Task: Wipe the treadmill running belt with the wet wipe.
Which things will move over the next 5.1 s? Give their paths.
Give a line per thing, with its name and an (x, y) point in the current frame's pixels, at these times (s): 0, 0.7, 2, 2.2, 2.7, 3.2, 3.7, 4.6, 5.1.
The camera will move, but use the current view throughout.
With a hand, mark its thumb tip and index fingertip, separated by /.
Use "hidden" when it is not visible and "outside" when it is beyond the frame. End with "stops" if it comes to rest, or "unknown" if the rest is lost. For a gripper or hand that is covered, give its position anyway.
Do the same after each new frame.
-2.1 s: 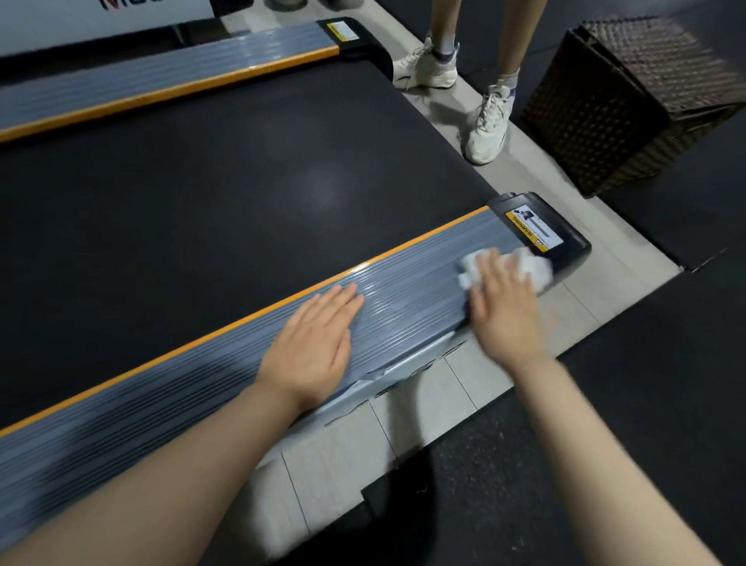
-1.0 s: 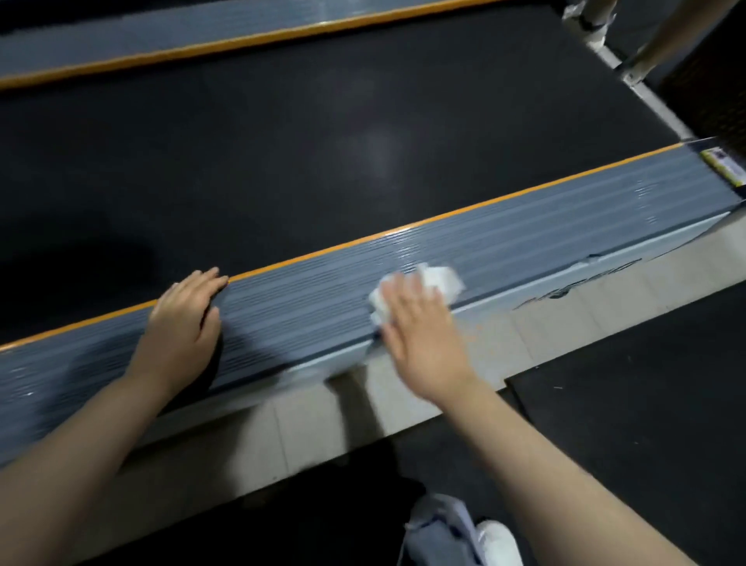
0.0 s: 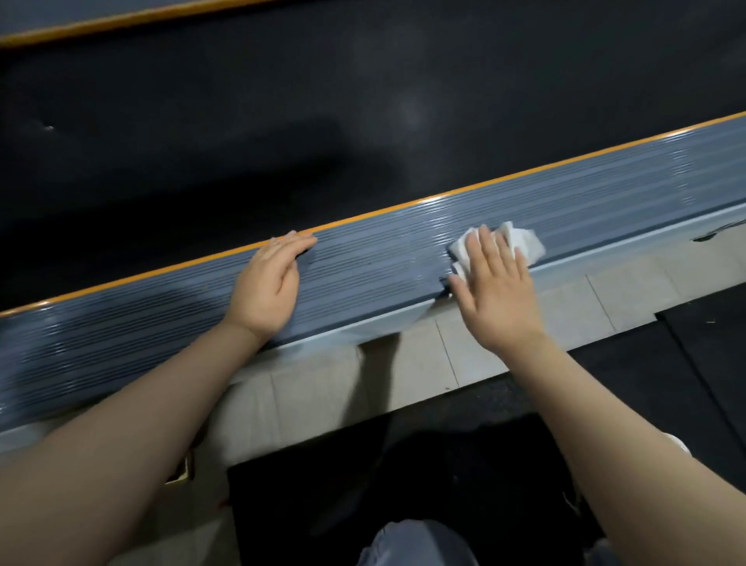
white wet wipe: (498, 249) (290, 345) (426, 293) (455, 306) (495, 299) (565, 263) (613, 256) (685, 247) (668, 256)
left hand: (286, 262)/(308, 241) (307, 268)/(333, 253) (324, 291)/(350, 259) (374, 279)/(398, 251) (549, 232)/(568, 219) (562, 222)/(588, 206) (567, 225)/(593, 207) (571, 221)/(586, 211) (654, 193)/(667, 188)
right hand: (455, 272)/(477, 234) (325, 358)/(281, 354) (458, 313)/(422, 305) (493, 320)/(467, 307) (507, 318)/(481, 310) (536, 274)/(575, 253) (608, 248)/(617, 257) (717, 222)/(644, 227) (690, 238)/(634, 236)

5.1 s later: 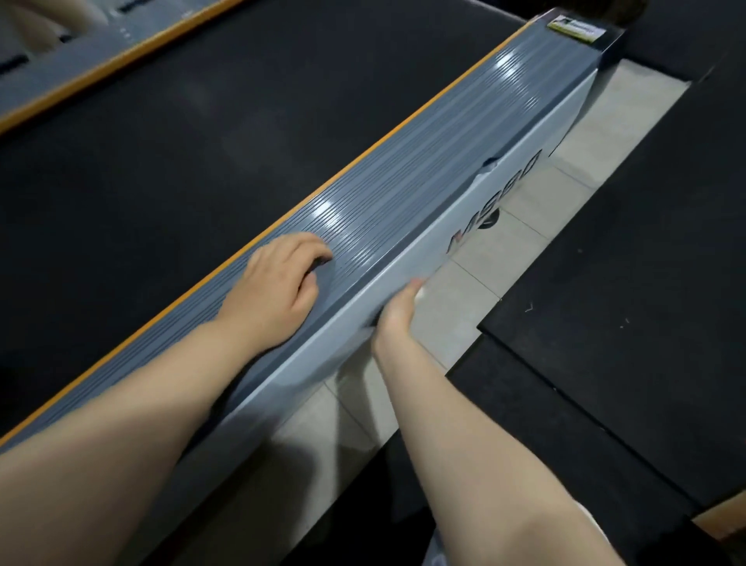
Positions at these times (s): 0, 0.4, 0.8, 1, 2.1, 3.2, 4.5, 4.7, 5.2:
white wet wipe: (420, 293) (461, 229) (480, 194) hidden hidden (523, 152) (530, 178) (546, 130) (558, 132)
left hand: (306, 278)/(326, 260) (427, 193)/(444, 168) (424, 192)/(445, 169) (420, 195)/(442, 174) (421, 199)/(440, 177) (462, 160)/(446, 139) (464, 152)/(445, 129) stops
right hand: (419, 272)/(387, 282) (452, 207)/(453, 224) (471, 169)/(470, 193) (487, 197)/(434, 218) (529, 150)/(467, 165) (533, 165)/(525, 155) (534, 176)/(527, 165) (546, 141)/(544, 131) (560, 127)/(560, 119)

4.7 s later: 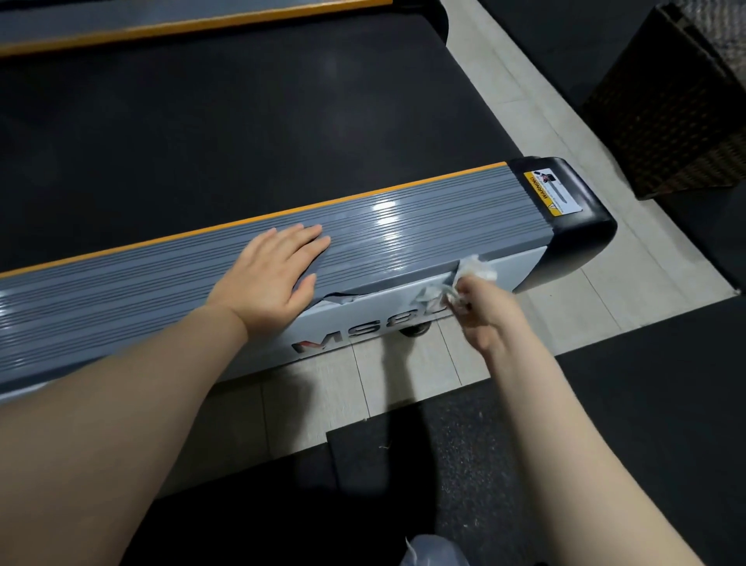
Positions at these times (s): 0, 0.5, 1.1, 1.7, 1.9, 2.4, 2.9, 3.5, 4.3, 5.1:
white wet wipe: (459, 282) (475, 290) (521, 257) (533, 260) (503, 295) (581, 268) (575, 271) (548, 286) (576, 154) (562, 145)
left hand: (311, 272)/(325, 236) (312, 272)/(325, 236) (424, 254)/(433, 227) (529, 247)/(552, 205) (532, 243)/(551, 205) (539, 238)/(554, 204) (539, 237)/(553, 204) (537, 234)/(555, 203) (540, 233)/(544, 193) (531, 211)/(511, 177)
right hand: (456, 293)/(455, 283) (481, 286)/(480, 279) (528, 261)/(528, 261) (533, 257)/(532, 265) (502, 291)/(505, 292) (568, 253)/(559, 257) (570, 251)/(558, 261) (591, 253)/(552, 252) (579, 173)/(551, 163) (572, 156)/(558, 165)

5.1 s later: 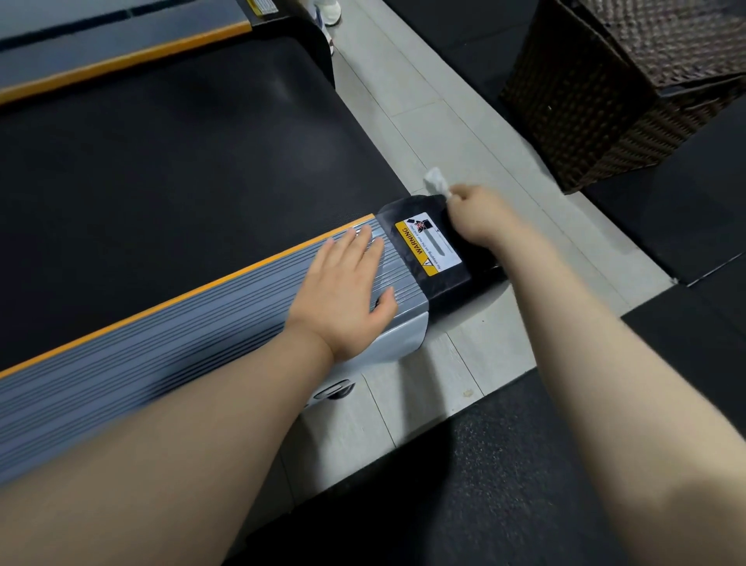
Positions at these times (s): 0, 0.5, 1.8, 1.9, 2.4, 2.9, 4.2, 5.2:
white wet wipe: (438, 183) (431, 255) (423, 331) (432, 333) (363, 383) (270, 441) hidden outside
left hand: (391, 287)/(377, 238) (373, 284)/(376, 237) (188, 437)/(179, 361) (187, 437)/(181, 357) (188, 433)/(184, 356) (186, 427)/(186, 355) unknown
right hand: (449, 196)/(441, 204) (438, 294)/(409, 266) (392, 348)/(419, 318) (407, 344)/(417, 329) (377, 369)/(370, 384) (291, 422)/(283, 417) unknown

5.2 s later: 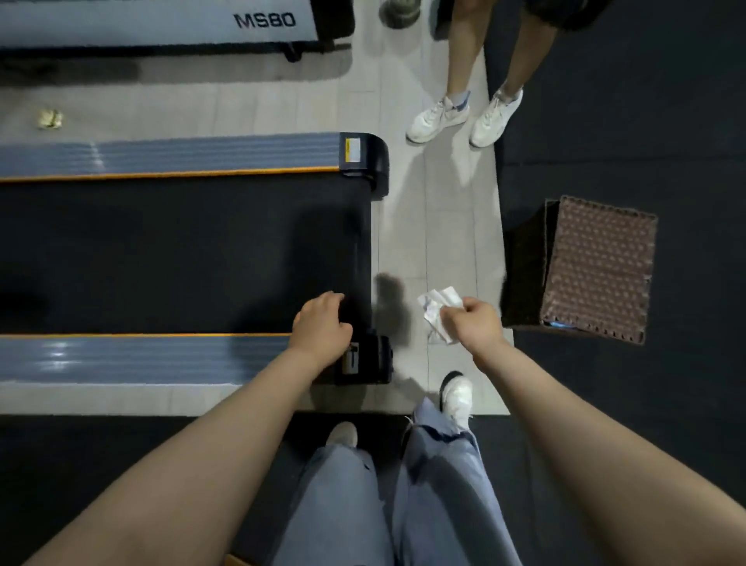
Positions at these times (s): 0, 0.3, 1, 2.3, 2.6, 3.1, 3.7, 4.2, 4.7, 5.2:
white wet wipe: (439, 310) (458, 235) (413, 28) outside outside outside outside outside outside outside
left hand: (342, 322)/(339, 291) (364, 274)/(348, 254) (340, 94)/(324, 93) outside outside outside outside outside outside outside
right hand: (448, 315)/(441, 314) (466, 224)/(467, 227) (417, 18)/(426, 11) outside outside outside outside outside outside outside

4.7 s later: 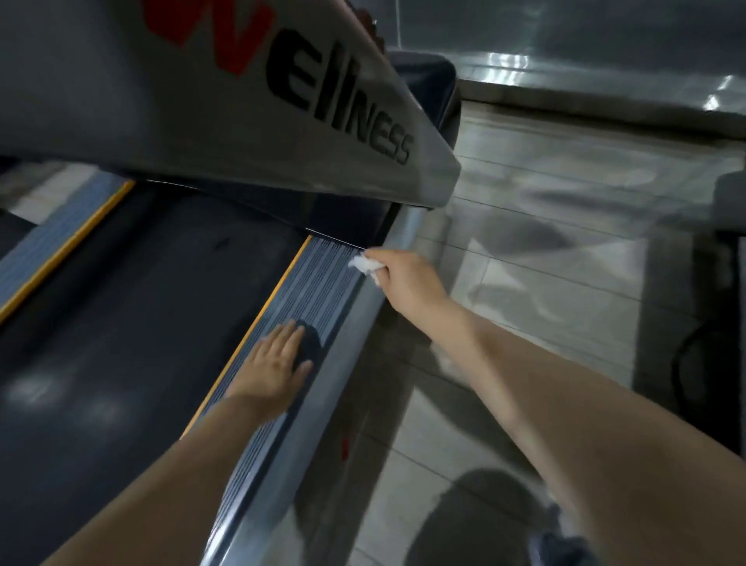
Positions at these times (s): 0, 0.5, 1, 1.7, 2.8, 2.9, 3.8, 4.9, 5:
white wet wipe: (367, 266) (336, 267) (330, 250) (259, 320) (207, 469) (269, 356) (191, 438) outside outside
left hand: (311, 355)/(298, 323) (311, 365)/(307, 328) (308, 364)/(306, 330) (207, 450)/(197, 427) outside outside outside outside outside
right hand: (383, 269)/(370, 259) (320, 307)/(324, 262) (309, 284)/(318, 244) (261, 361)/(252, 313) (228, 513)/(194, 469) (266, 403)/(265, 354) (175, 501)/(183, 429) outside (250, 564)/outside

